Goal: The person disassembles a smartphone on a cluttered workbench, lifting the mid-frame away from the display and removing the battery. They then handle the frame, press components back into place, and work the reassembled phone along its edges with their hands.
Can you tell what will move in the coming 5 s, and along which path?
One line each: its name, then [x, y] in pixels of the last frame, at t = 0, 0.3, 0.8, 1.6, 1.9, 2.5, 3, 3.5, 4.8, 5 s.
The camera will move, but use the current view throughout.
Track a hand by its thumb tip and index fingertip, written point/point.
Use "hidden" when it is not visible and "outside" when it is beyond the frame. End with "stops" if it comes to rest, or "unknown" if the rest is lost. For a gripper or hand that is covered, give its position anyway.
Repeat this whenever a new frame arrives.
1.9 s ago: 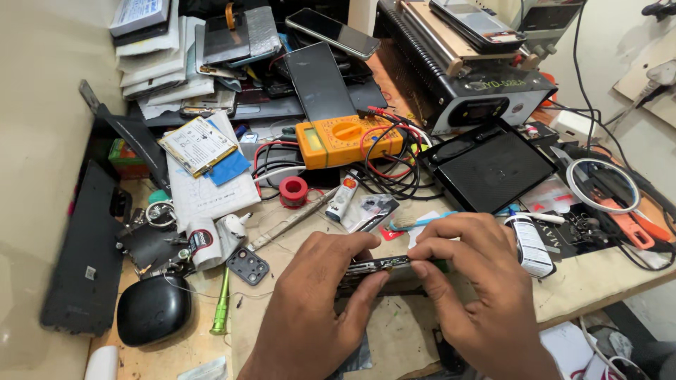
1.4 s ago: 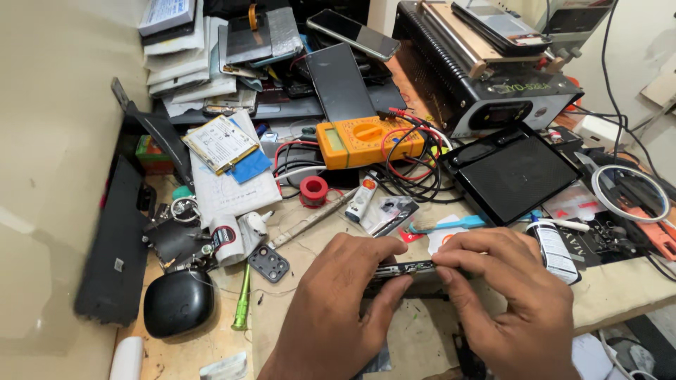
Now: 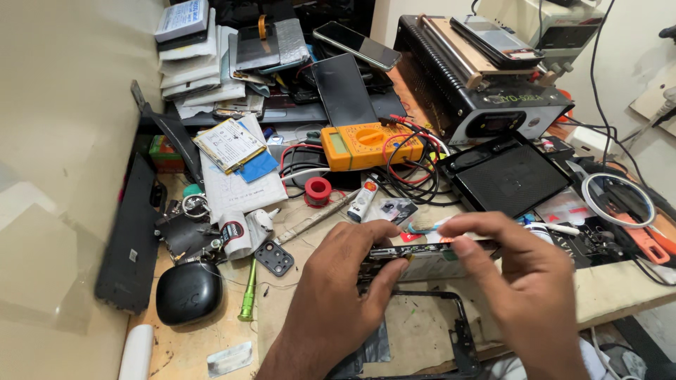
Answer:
black phone mid-frame: [401, 338] [401, 338] [398, 328] [430, 316] [433, 318] [417, 326] stops
left hand: [401, 268]/[391, 231] [404, 265]/[392, 227] [401, 262]/[389, 221] [389, 262]/[382, 224] [379, 263]/[379, 230] stops
right hand: [461, 245]/[451, 234] [557, 254]/[549, 250] [455, 368]/[458, 348] [500, 318]/[508, 297] [505, 332]/[512, 313] outside/[456, 352] outside/[403, 372] outside/[405, 370] outside/[404, 376] outside/[401, 371]

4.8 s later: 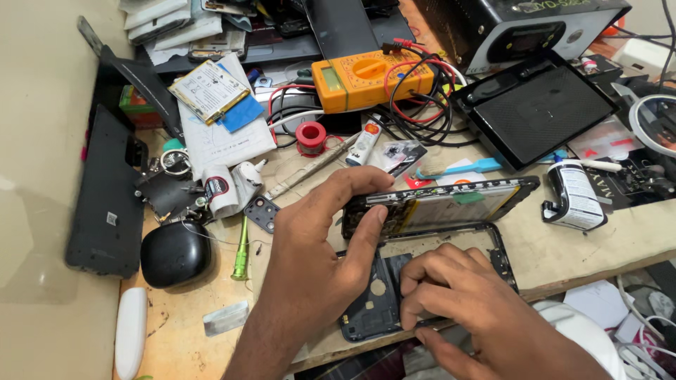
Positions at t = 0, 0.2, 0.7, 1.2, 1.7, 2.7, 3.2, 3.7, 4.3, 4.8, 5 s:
opened smartphone with exposed battery: [439, 207] [440, 207] [439, 207] [441, 207] [441, 207] [440, 207] [436, 205] [433, 197] [413, 113] [416, 127] [425, 127]
left hand: [381, 213]/[381, 182] [381, 213]/[383, 183] [382, 212]/[382, 181] [384, 214]/[384, 182] [383, 211]/[385, 183] [384, 213]/[383, 181] [377, 212]/[373, 162] [379, 206]/[375, 159] [361, 111]/[350, 58] [370, 119]/[357, 72] [383, 115]/[373, 71]
right hand: [428, 348]/[414, 327] [430, 348]/[410, 323] [428, 348]/[415, 327] [430, 343]/[427, 326] [431, 344]/[423, 320] [429, 344]/[414, 314] [489, 320]/[495, 278] [482, 203]/[478, 160] [472, 110]/[471, 84] [466, 127]/[467, 105] [474, 127]/[475, 104]

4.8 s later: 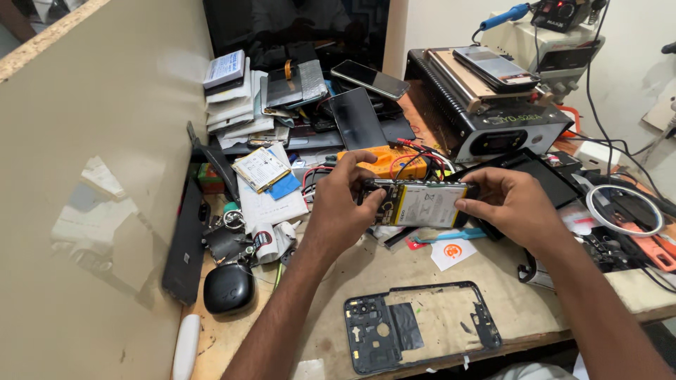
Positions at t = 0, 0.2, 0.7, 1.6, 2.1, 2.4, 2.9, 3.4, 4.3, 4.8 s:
opened smartphone with exposed battery: [418, 204] [425, 204] [442, 207] [455, 215] [446, 214] stops
left hand: [381, 196]/[371, 162] [391, 194]/[383, 161] [403, 201]/[397, 164] [414, 218]/[408, 173] [408, 216]/[403, 173] [405, 217]/[399, 171] [399, 198]/[388, 160] [398, 353]/[381, 272] [401, 370]/[384, 287] [403, 357]/[389, 291]
right hand: [460, 205]/[460, 188] [466, 205]/[467, 187] [483, 211]/[486, 194] [497, 217]/[497, 193] [482, 230]/[489, 185] [479, 231]/[489, 178] [497, 297]/[499, 242] [471, 341]/[468, 323] [398, 265]/[389, 252] [305, 339]/[300, 331]

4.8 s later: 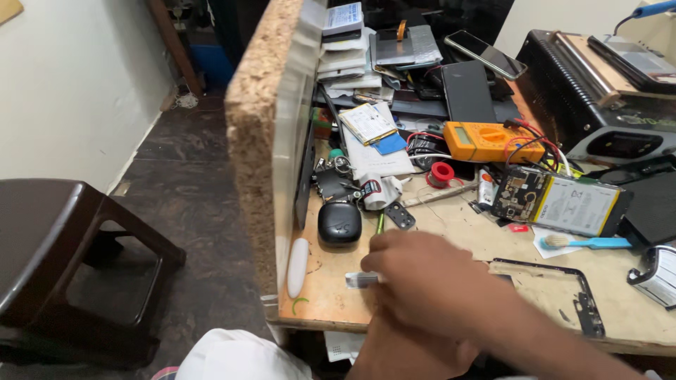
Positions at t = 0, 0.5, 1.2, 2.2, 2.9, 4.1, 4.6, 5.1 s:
black phone mid-frame: [520, 298] [525, 295] [523, 302] [518, 310] stops
silver razor blade: [362, 280] [357, 285] [536, 317] [518, 323] stops
left hand: [478, 330]/[475, 267] [467, 320]/[472, 265] [479, 349]/[487, 259] [474, 360]/[484, 273] [473, 362]/[482, 271] [476, 362]/[478, 273] [482, 363]/[477, 275] [477, 365]/[477, 279]
right hand: [383, 290]/[376, 282] [372, 288]/[365, 275] [546, 329]/[535, 314] [522, 344]/[509, 328] [525, 355]/[514, 339] [517, 348]/[510, 333] [517, 350]/[512, 335] [519, 350]/[515, 338]

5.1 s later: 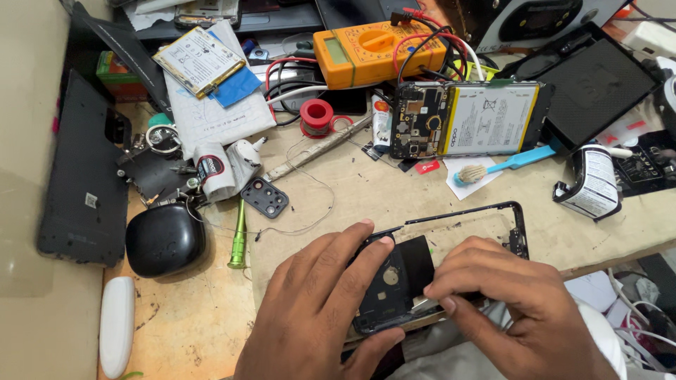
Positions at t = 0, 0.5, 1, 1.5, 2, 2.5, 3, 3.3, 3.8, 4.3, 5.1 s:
silver razor blade: [429, 304] [430, 310] [430, 309] [429, 309] [425, 310] [426, 306] [449, 234] [448, 251] stops
left hand: [399, 342]/[381, 244] [406, 339]/[395, 268] [411, 341]/[402, 274] [413, 342]/[401, 272] [408, 344]/[396, 268] [406, 344]/[391, 267] [396, 350]/[380, 274] [398, 353]/[389, 291] [405, 352]/[389, 281] [406, 348]/[379, 269] [401, 345]/[364, 251]
right hand: [445, 305]/[438, 295] [461, 321]/[446, 305] [459, 330]/[451, 311] [456, 330]/[450, 311] [451, 335]/[446, 313] [451, 323]/[446, 306] [473, 256]/[470, 236] [474, 286]/[462, 262] [441, 343]/[428, 322] [446, 352]/[431, 331] [435, 324]/[435, 312]

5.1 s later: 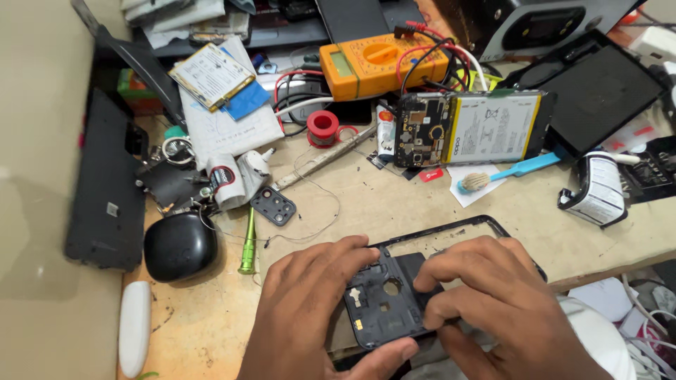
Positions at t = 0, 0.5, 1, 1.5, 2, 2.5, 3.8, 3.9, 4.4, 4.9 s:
black phone mid-frame: [441, 282] [434, 267] [431, 261] [431, 263] [432, 265] [435, 268] [427, 265] [425, 265] [418, 257] [413, 255]
left hand: [409, 350]/[371, 257] [399, 334]/[367, 247] [400, 324]/[365, 243] [394, 326]/[364, 241] [397, 330]/[368, 243] [401, 331]/[372, 243] [390, 326]/[367, 249] [387, 323]/[368, 248] [383, 305]/[359, 239] [380, 299]/[355, 232]
right hand: [443, 330]/[442, 318] [432, 314]/[438, 303] [420, 309]/[431, 299] [428, 309]/[422, 293] [431, 315]/[425, 300] [434, 323]/[434, 307] [533, 223]/[542, 227] [532, 215]/[536, 215] [521, 194]/[528, 164] [501, 133]/[504, 83]

